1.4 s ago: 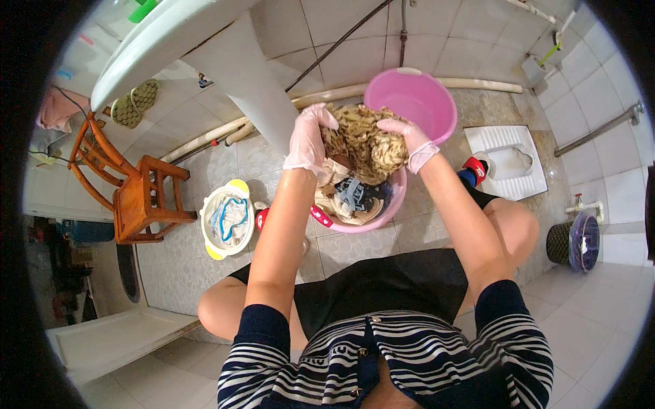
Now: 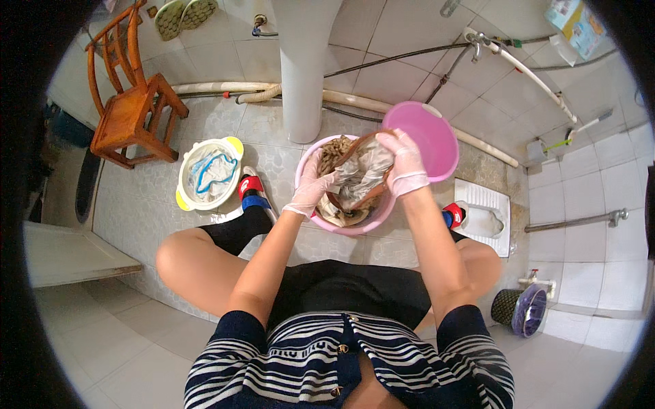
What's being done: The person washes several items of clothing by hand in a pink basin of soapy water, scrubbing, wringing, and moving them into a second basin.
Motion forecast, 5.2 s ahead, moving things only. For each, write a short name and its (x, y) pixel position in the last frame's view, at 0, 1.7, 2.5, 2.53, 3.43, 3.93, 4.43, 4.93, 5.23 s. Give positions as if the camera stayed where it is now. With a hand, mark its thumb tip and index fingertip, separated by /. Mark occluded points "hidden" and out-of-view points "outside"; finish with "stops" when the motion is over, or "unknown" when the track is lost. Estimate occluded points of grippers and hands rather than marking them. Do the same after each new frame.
leopard-print garment with brown waistband: (355, 169) (384, 136) (372, 159) (375, 160) (334, 181) (335, 166) (354, 162) (401, 120) (423, 95)
left hand: (338, 177)/(329, 150) (436, 44)/(438, 34) (335, 199)/(347, 157) (338, 201)/(351, 158) (345, 200)/(332, 199) (338, 202)/(335, 184) (342, 213)/(331, 187) (366, 185)/(341, 131) (395, 151)/(369, 121)
right hand: (381, 133)/(380, 129) (438, 74)/(484, 17) (364, 190)/(370, 169) (364, 190)/(371, 169) (346, 203)/(347, 203) (359, 188)/(361, 187) (391, 155)/(387, 147) (461, 96)/(445, 71) (523, 53)/(503, 22)

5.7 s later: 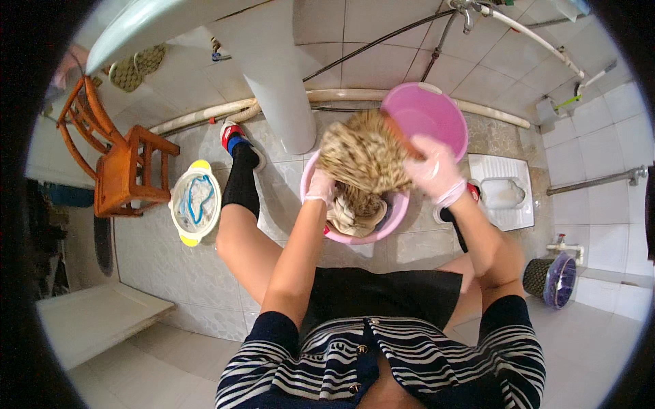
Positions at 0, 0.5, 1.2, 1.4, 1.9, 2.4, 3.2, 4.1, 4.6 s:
leopard-print garment with brown waistband: (363, 155) (356, 178) (342, 190) (347, 184) (356, 144) (388, 138) (352, 174) (362, 104) (368, 164)
left hand: (327, 156)/(330, 149) (350, 210)/(351, 165) (356, 194)/(342, 180) (350, 197)/(342, 173) (379, 177)/(364, 139) (334, 162)/(338, 143) (349, 213)/(341, 176) (385, 169)/(378, 142) (320, 129)/(337, 124)
right hand: (404, 157)/(403, 149) (351, 192)/(357, 178) (344, 189)/(351, 190) (351, 186)/(360, 183) (349, 109)/(351, 112) (427, 124)/(426, 114) (356, 198)/(358, 180) (395, 51)/(377, 53) (439, 164)/(432, 155)

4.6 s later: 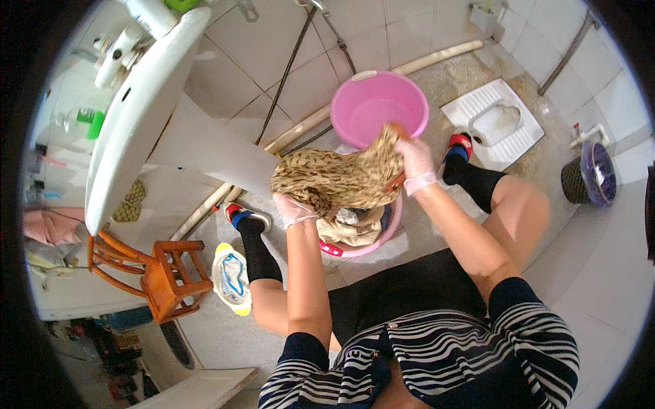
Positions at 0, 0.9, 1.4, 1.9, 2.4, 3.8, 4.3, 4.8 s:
leopard-print garment with brown waistband: (338, 176) (331, 217) (323, 191) (323, 188) (329, 193) (345, 199) (396, 117) (391, 122)
black and gray lettered garment: (344, 205) (344, 205) (344, 205) (344, 205) (344, 205) (344, 205) (344, 205) (319, 175)
left hand: (284, 170)/(298, 157) (293, 239)/(301, 228) (284, 165)/(299, 156) (327, 186)/(311, 181) (274, 224)/(277, 215) (310, 186)/(327, 177) (323, 175)/(321, 174) (358, 218)/(353, 211)
right hand: (402, 139)/(393, 134) (380, 169)/(355, 168) (359, 219)/(365, 213) (348, 214)/(342, 191) (374, 165)/(327, 189) (371, 186)/(368, 178) (420, 110)/(424, 99) (357, 183)/(356, 179)

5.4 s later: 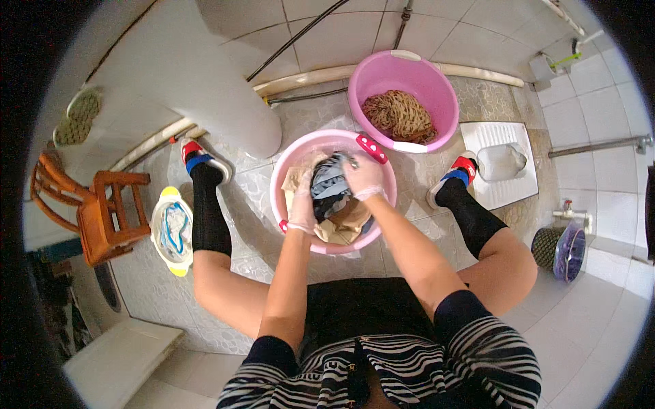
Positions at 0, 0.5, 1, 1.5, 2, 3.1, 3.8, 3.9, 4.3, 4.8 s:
black and gray lettered garment: (331, 184) (339, 183) (338, 178) (337, 171) (339, 161) (331, 161) (357, 173) (361, 186) (339, 211) (348, 215)
left hand: (309, 171)/(320, 166) (339, 189)/(333, 163) (288, 180)/(299, 173) (316, 184)/(303, 159) (330, 172)/(329, 170) (342, 194)/(327, 166) (332, 176)/(324, 151) (308, 187)/(314, 153) (282, 212)/(306, 164) (328, 208)/(312, 162)
right hand: (346, 162)/(351, 165) (348, 182)/(341, 174) (292, 183)/(286, 184) (351, 174)/(350, 171) (350, 175)/(349, 176) (348, 193)/(349, 184) (366, 139)/(362, 130) (401, 151)/(402, 143) (349, 188)/(316, 186) (331, 233)/(317, 221)

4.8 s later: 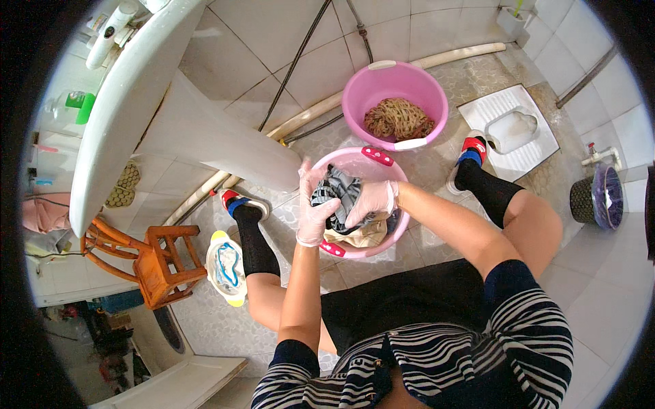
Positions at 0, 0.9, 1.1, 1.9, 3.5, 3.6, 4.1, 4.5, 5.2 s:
black and gray lettered garment: (340, 196) (344, 215) (358, 231) (330, 203) (375, 93) stops
small white garment: hidden hidden hidden hidden (352, 190) (351, 194) (364, 221) (352, 201) (367, 206)
left hand: (338, 203)/(322, 172) (330, 202)/(327, 192) (356, 226)/(359, 202) (354, 198)/(352, 191) (328, 199)/(331, 194) (323, 198)/(326, 195) (351, 220)/(349, 217) (331, 218)/(330, 217) (359, 210)/(357, 199)
right hand: (349, 225)/(338, 218) (361, 181)/(338, 188) (363, 216)/(337, 227) (338, 225)/(336, 204) (369, 179)/(358, 181) (372, 178)/(362, 173) (363, 212)/(372, 213) (351, 184)/(350, 182) (368, 181)/(367, 175)

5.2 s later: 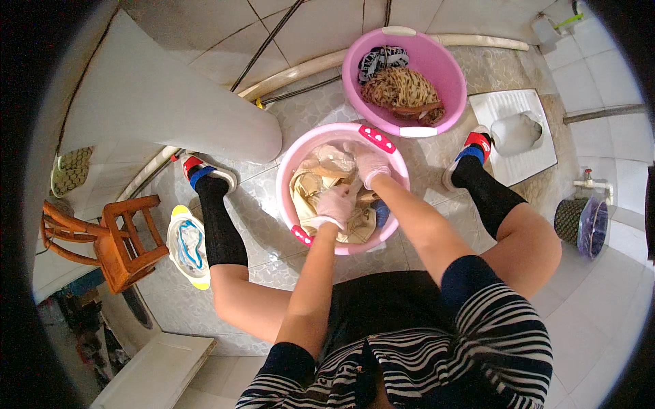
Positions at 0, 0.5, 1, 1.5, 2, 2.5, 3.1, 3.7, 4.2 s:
small white garment: (353, 186) (334, 184) (353, 163) (328, 176) (349, 165) (332, 186) (352, 183) (368, 180) (360, 219)
left hand: (346, 195)/(345, 181) (318, 172)/(329, 166) (335, 184)/(334, 168) (305, 171)/(319, 162) (345, 198)/(336, 178) (307, 170)/(321, 153) (353, 186)/(346, 159) (321, 221)/(324, 214) (336, 218)/(340, 216)
right hand: (359, 160)/(358, 152) (306, 186)/(315, 176) (365, 176)/(363, 168) (312, 184)/(314, 174) (369, 175)/(362, 170) (361, 156)/(346, 146) (358, 161)/(339, 142) (346, 172)/(336, 166) (357, 168)/(363, 189)

